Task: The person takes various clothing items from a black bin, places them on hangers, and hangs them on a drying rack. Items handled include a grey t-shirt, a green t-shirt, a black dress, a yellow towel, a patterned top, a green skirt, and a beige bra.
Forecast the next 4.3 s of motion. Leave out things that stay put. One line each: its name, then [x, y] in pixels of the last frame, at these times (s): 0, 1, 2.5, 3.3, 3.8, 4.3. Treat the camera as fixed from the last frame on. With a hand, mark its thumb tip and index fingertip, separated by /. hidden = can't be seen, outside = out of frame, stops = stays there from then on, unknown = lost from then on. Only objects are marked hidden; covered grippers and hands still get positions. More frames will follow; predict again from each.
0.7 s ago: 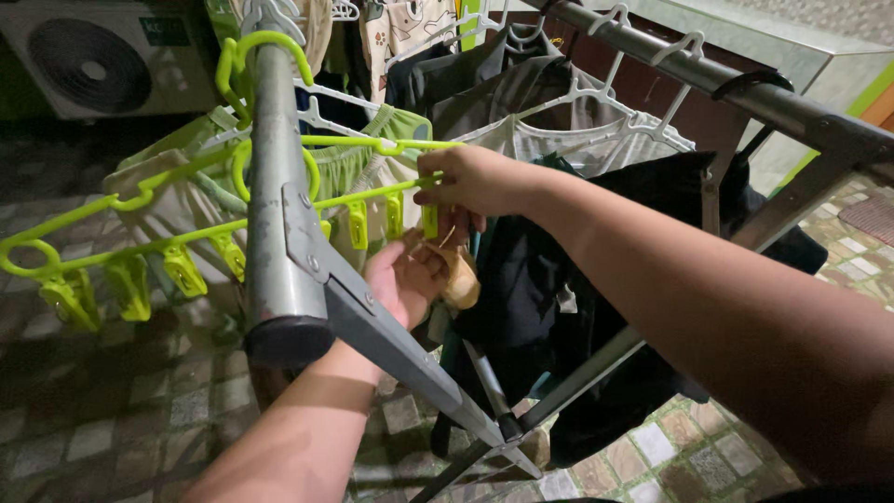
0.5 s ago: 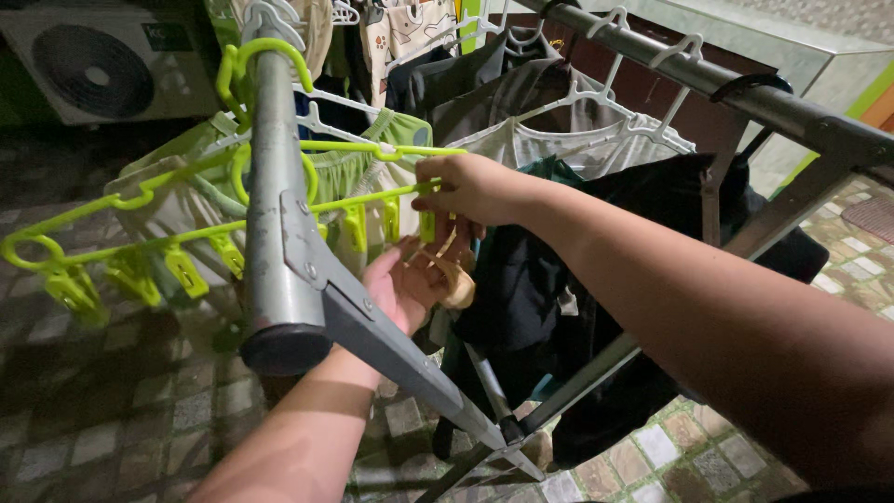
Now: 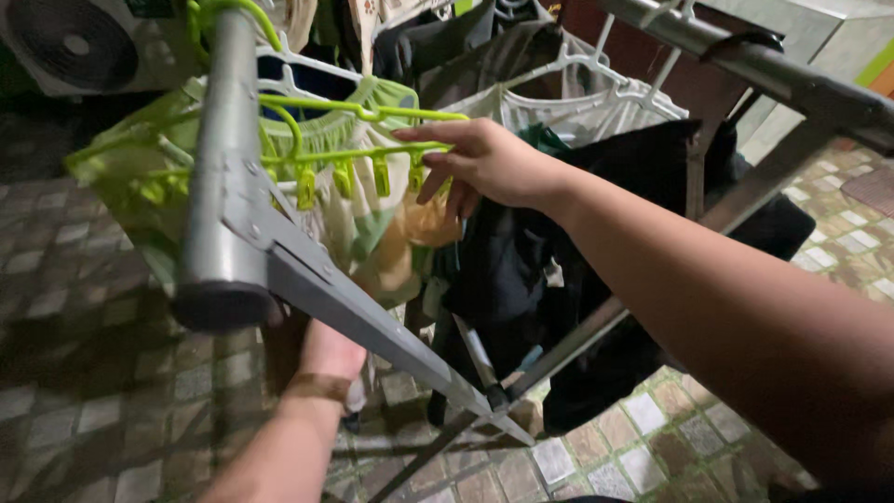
left hand: [346, 285]/[359, 284] outside outside unknown
right hand: [433, 159]/[404, 138] outside outside unknown

